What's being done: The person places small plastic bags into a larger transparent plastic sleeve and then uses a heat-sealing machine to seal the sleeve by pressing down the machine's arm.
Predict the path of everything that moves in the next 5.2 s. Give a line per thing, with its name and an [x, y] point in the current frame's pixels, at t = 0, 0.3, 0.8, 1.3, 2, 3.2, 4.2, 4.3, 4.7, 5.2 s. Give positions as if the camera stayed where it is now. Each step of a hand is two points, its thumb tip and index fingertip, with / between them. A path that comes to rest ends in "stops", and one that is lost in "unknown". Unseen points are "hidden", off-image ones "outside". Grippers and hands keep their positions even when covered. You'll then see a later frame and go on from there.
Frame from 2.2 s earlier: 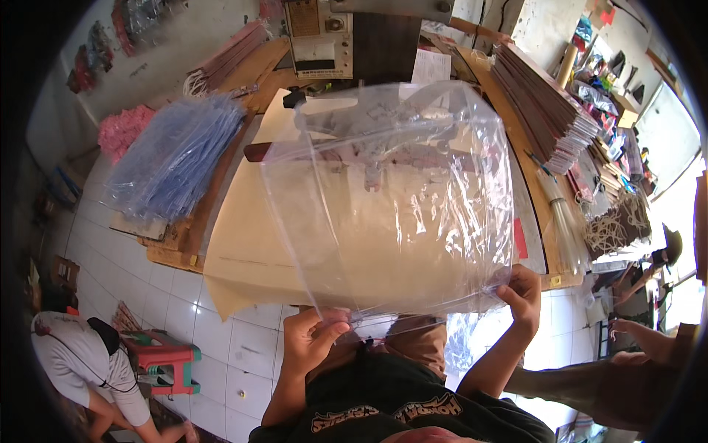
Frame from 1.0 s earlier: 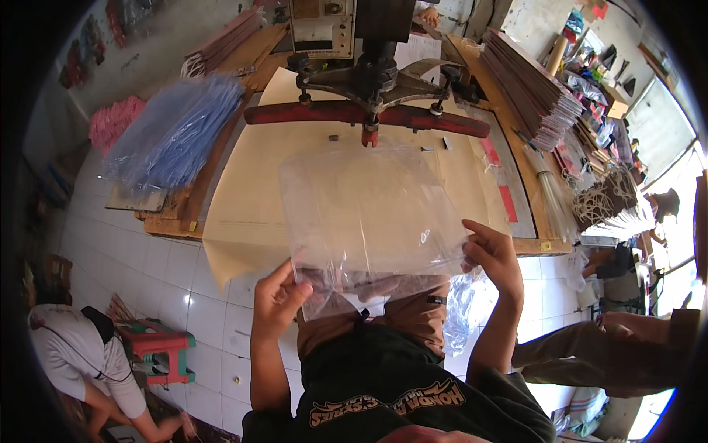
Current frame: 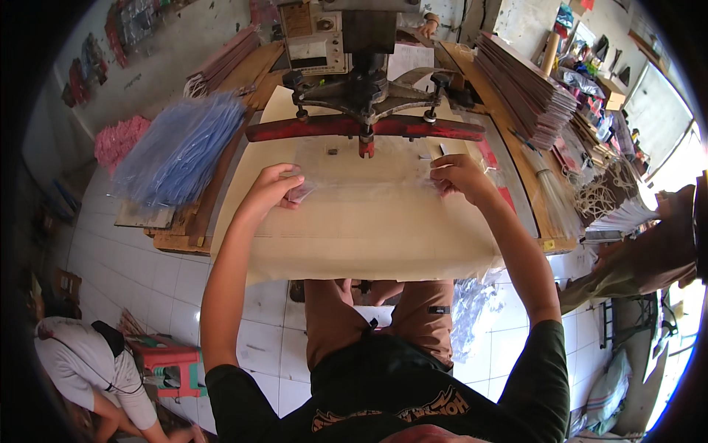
clear plastic sleeve: [363, 168] [367, 165] [373, 161] [376, 160] [376, 165] [360, 161] [376, 165] [373, 163] [371, 155] [376, 152]
left hand: [302, 178]/[300, 171] [309, 158]/[307, 155] [305, 163]/[307, 154] [294, 158]/[287, 166] [317, 109]/[317, 108] [325, 88]/[328, 78] [240, 85]/[239, 81] [255, 125]/[252, 127] [305, 162]/[304, 169] [306, 163]/[303, 157]
right hand: [433, 172]/[432, 169] [431, 159]/[432, 158] [439, 161]/[434, 156] [439, 160]/[436, 155] [439, 164]/[436, 159] [450, 164]/[442, 155] [442, 165]/[437, 154] [440, 164]/[435, 154] stops

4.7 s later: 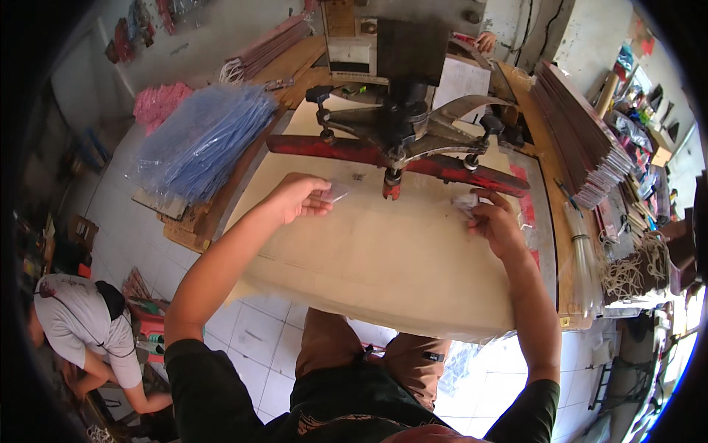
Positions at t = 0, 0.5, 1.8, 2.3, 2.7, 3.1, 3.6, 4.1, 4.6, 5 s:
clear plastic sleeve: [403, 186] [408, 184] [417, 194] [405, 192] [405, 191] [405, 193] [407, 195] [405, 192] [407, 190] [408, 186]
left hand: [329, 181]/[328, 186] [331, 181]/[329, 173] [356, 125]/[348, 126] [353, 120]/[357, 115] [353, 114]/[363, 103] [362, 110]/[369, 102] [353, 107]/[356, 104] [299, 170]/[297, 171] [335, 190]/[335, 190] [339, 185]/[341, 182]

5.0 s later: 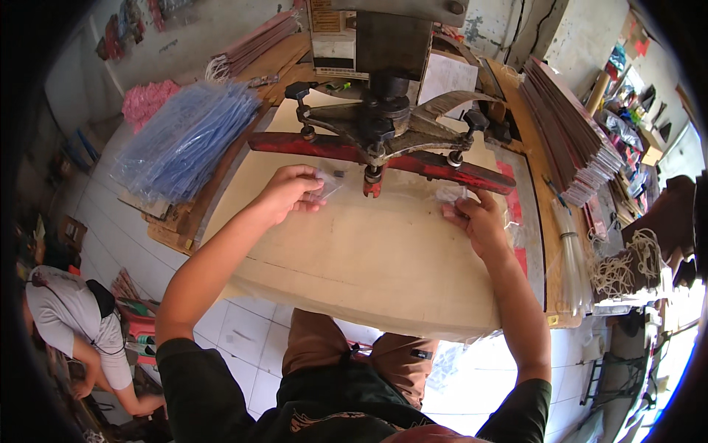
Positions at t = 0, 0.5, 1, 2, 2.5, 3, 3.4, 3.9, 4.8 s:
clear plastic sleeve: [389, 184] [393, 185] [398, 184] [404, 178] [406, 180] [403, 181] [405, 186] [405, 196] [380, 79]
left hand: [319, 183]/[322, 180] [324, 180]/[325, 175] [332, 175]/[330, 171] [336, 175]/[335, 170] [336, 175]/[335, 171] [299, 155]/[283, 173] [337, 84]/[334, 91] [360, 96]/[365, 84] [367, 74]/[370, 62]
right hand: [461, 204]/[460, 187] [462, 211]/[462, 189] [466, 205]/[467, 191] [470, 196]/[471, 191] [470, 196]/[471, 193] [471, 192]/[473, 193] [474, 197]/[477, 197] [479, 200]/[480, 198] [475, 195]/[471, 189]

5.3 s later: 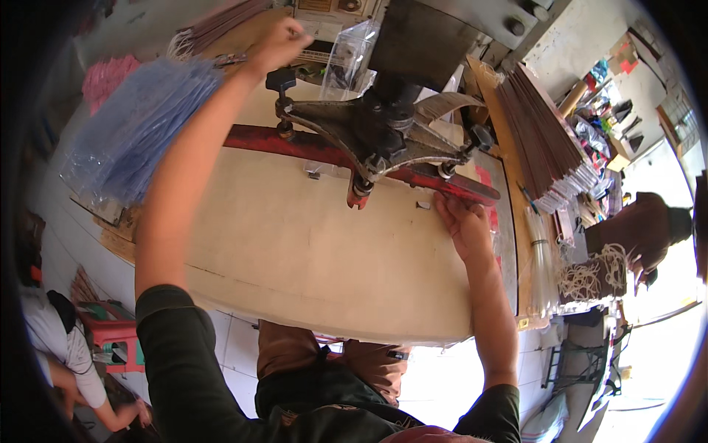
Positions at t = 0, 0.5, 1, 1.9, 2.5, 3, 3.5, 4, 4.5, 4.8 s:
clear plastic sleeve: [348, 66] [423, 81] [428, 87] [424, 91] stops
left hand: [310, 36]/[298, 30] [297, 213]/[305, 187] [307, 196]/[317, 159] [307, 194]/[312, 159] [305, 192]/[311, 164] [305, 191]/[306, 163] [303, 186]/[300, 161] [307, 187]/[306, 163] stops
right hand: [451, 199]/[448, 187] [446, 202]/[445, 187] [455, 207]/[448, 192] [442, 227]/[440, 195] [431, 219]/[438, 195] [421, 221]/[440, 192] [421, 226]/[437, 199] unknown

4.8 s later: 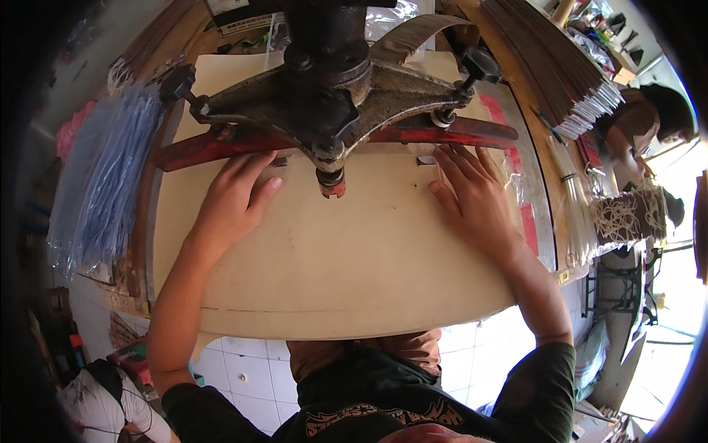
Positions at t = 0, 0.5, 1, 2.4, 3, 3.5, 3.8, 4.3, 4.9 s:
clear plastic sleeve: [382, 22] [287, 44] [295, 46] [292, 50] [286, 52] [298, 51] [302, 53] [303, 54] [289, 55]
left hand: [275, 180]/[268, 156] [273, 186]/[269, 157] [278, 191]/[273, 156] [274, 195]/[269, 157] [271, 195]/[269, 158] [279, 196]/[274, 161] [279, 196]/[272, 163] [278, 197]/[271, 168] [272, 198]/[267, 161]

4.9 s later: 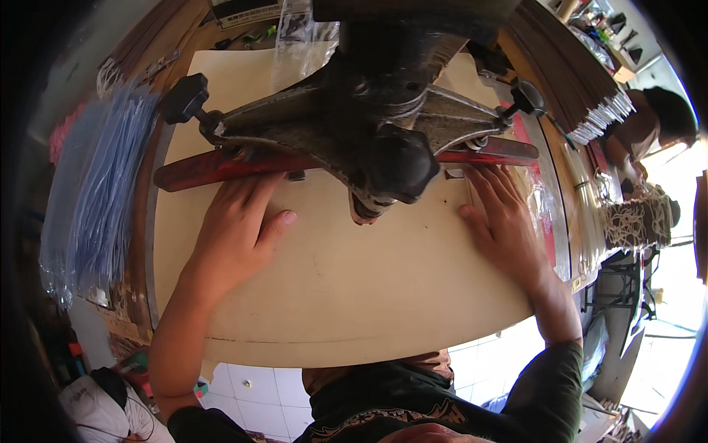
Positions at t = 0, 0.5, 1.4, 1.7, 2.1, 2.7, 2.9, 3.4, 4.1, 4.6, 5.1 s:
clear plastic sleeve: [308, 50] [310, 48] [316, 45] [314, 45] [312, 46] [310, 41] [309, 44] [311, 36] [438, 11] [426, 12] [431, 22]
left hand: [288, 215]/[281, 172] [286, 214]/[279, 170] [293, 213]/[282, 171] [291, 213]/[283, 170] [289, 213]/[282, 168] [289, 214]/[282, 169] [290, 215]/[283, 167] [286, 211]/[283, 163] [283, 190]/[281, 149] stops
right hand: [466, 207]/[474, 167] [468, 208]/[477, 166] [467, 208]/[476, 165] [468, 209]/[477, 166] [468, 208]/[476, 164] [467, 207]/[476, 165] [469, 208]/[477, 165] [484, 198]/[480, 176] [468, 184]/[465, 153] [469, 180]/[462, 153] [474, 189]/[462, 147]

